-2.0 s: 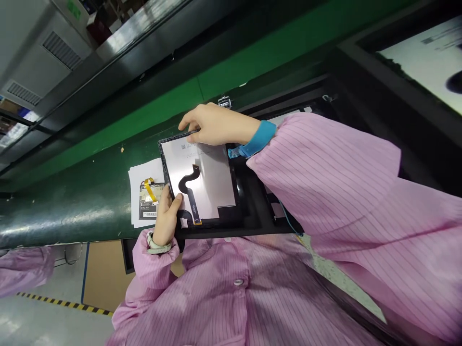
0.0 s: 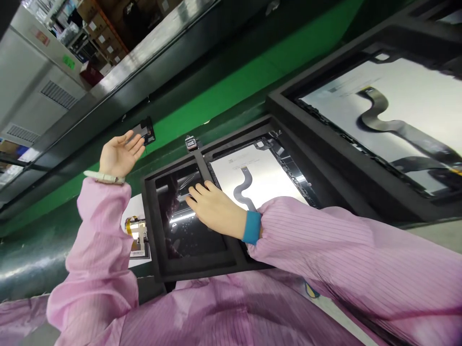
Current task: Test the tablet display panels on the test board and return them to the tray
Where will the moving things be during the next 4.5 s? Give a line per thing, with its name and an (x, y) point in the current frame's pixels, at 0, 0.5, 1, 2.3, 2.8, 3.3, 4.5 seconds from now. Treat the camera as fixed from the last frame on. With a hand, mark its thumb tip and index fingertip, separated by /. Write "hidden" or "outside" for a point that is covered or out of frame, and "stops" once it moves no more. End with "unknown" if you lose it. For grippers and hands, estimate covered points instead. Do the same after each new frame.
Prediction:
tablet display panel with flex cable: (141, 134) (87, 193) stops
tablet display panel with flex cable: (188, 217) (188, 217) (193, 231) hidden (209, 220) (196, 216) (182, 220)
test board with yellow flex cable: (137, 239) (137, 239) (137, 239) (137, 239) (146, 248) (138, 244) (139, 243)

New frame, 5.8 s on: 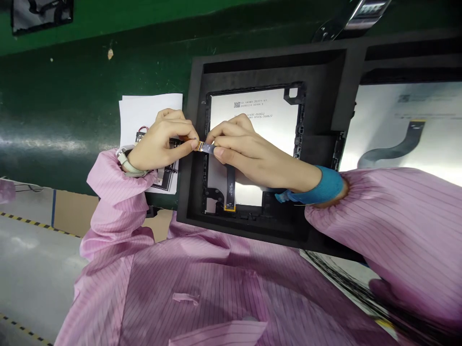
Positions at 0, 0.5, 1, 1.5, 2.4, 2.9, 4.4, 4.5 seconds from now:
tablet display panel with flex cable: (253, 152) (253, 152) (253, 152) (253, 152) (257, 154) (261, 155) hidden (222, 172)
test board with yellow flex cable: (160, 168) (160, 168) (161, 168) (164, 168) (155, 165) (155, 163) (139, 187) (139, 187)
left hand: (202, 145)/(192, 152) (205, 145)/(193, 151) (209, 146)/(195, 152) (210, 147)/(198, 151) (166, 183)/(165, 168) (163, 186)/(170, 169) unknown
right hand: (211, 149)/(221, 165) (211, 149)/(219, 165) (211, 150)/(218, 166) (210, 152)/(217, 166) (218, 142)/(208, 145) (242, 123)/(226, 133) (219, 275)/(226, 205) (174, 307)/(169, 209)

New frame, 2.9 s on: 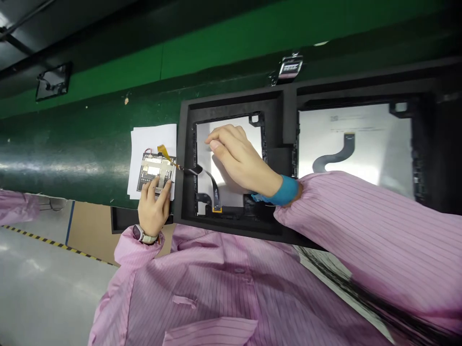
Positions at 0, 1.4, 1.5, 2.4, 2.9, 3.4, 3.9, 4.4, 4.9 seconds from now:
tablet display panel with flex cable: (230, 165) (208, 174) (181, 170) hidden hidden (183, 154) (198, 158) stops
test board with yellow flex cable: (157, 175) (141, 182) stops
right hand: (212, 144)/(207, 151) (185, 233)/(182, 186) (157, 247)/(154, 190) (188, 197)/(197, 163) (192, 199)/(198, 159) (206, 206)/(226, 155) (192, 199)/(188, 136) (194, 181)/(184, 166) (247, 182)/(244, 149)

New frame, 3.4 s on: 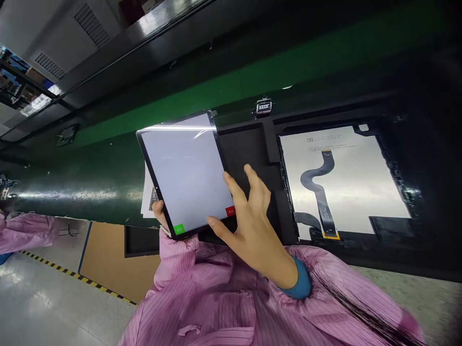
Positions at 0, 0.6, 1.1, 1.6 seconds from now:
tablet display panel with flex cable: (188, 175) (200, 178) stops
right hand: (207, 216)/(221, 174) (196, 212)/(187, 162) (196, 195)/(187, 184) (232, 193)/(227, 169)

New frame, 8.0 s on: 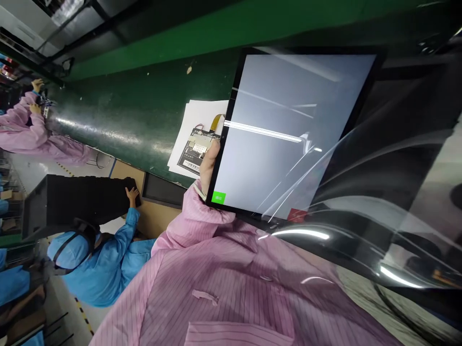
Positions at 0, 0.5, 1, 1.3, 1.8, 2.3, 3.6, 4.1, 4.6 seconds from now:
tablet display panel with flex cable: (289, 135) (282, 129) (276, 131) (280, 132) (263, 136) hidden (335, 138) (348, 152) (314, 160)
left hand: (217, 137)/(237, 130) (208, 137)/(236, 129) (207, 138)/(233, 130) (208, 139)/(247, 124) (210, 143)/(231, 130) unknown

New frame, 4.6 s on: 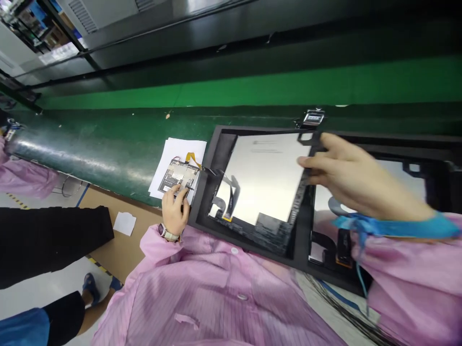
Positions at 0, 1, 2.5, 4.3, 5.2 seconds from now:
tablet display panel with flex cable: (260, 187) (244, 185) (247, 182) (267, 45) (264, 39)
test board with yellow flex cable: (180, 180) (175, 170) (189, 171) stops
left hand: (184, 199)/(188, 191) (209, 169)/(206, 174) (211, 199)/(222, 180) outside (302, 211)/(311, 183)
right hand: (291, 158)/(302, 151) (221, 174)/(216, 176) (249, 146)/(253, 143) (248, 183)/(243, 171) (414, 241)/(416, 231)

